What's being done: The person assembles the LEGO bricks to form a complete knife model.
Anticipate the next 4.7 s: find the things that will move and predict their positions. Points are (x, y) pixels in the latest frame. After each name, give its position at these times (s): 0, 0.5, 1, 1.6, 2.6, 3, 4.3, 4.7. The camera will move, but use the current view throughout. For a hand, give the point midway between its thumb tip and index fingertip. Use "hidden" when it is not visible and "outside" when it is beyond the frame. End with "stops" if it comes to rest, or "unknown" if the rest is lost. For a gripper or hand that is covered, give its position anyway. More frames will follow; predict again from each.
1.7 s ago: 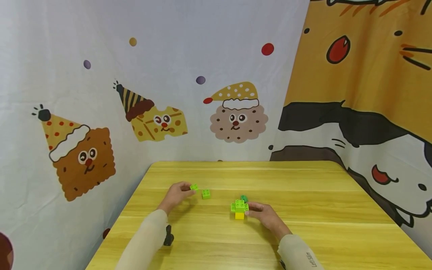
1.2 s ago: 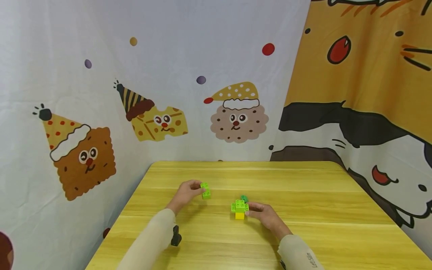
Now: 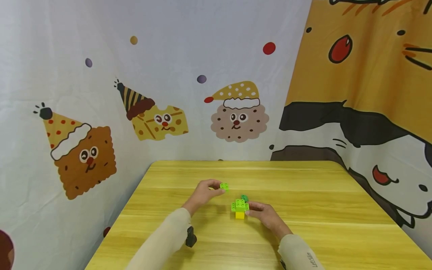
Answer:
lime green square brick: (224, 186) (232, 190) (239, 195) (240, 198) stops
left hand: (226, 189) (234, 192) (239, 197) (242, 201) stops

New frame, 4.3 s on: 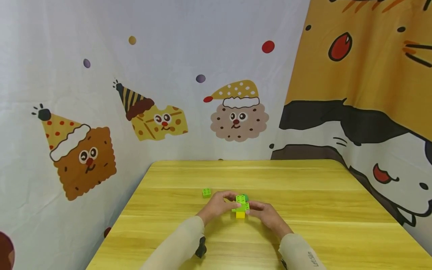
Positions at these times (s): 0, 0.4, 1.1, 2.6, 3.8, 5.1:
left hand: (242, 202) (241, 203) (242, 203) (228, 196) (206, 187) (207, 193)

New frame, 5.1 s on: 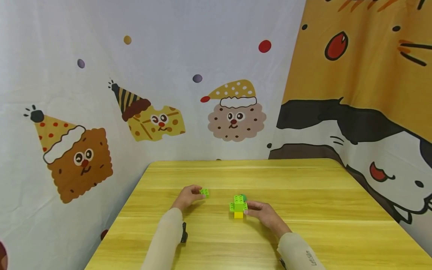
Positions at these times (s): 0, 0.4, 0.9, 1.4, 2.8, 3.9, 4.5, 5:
lime green square brick: (205, 193) (204, 193) (205, 193) (206, 189) (219, 185) (233, 190) (237, 194) (238, 195)
left hand: (205, 194) (204, 194) (205, 195) (206, 191) (220, 187) (234, 191) (238, 196) (239, 197)

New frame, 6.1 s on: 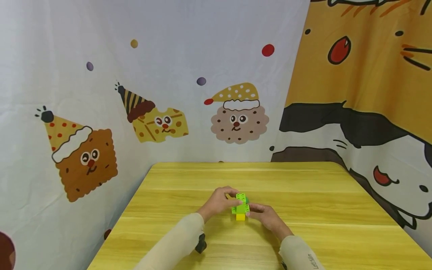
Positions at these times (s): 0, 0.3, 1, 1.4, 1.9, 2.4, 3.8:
left hand: (243, 200) (244, 200) (243, 199) (242, 200) (242, 200) (232, 189) (240, 196)

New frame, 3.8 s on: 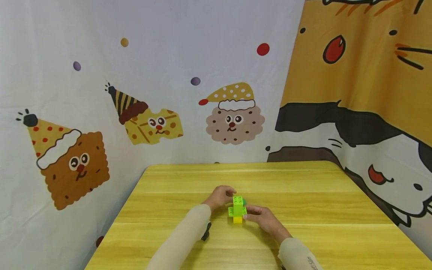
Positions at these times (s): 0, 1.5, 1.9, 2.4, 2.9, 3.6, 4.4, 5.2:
dark green curved brick: (244, 202) (238, 195) (234, 190) (230, 186) (230, 184) (234, 188) (237, 194) (238, 197)
left hand: (237, 198) (238, 197) (234, 192) (231, 187) (231, 186) (234, 188) (237, 195) (239, 197)

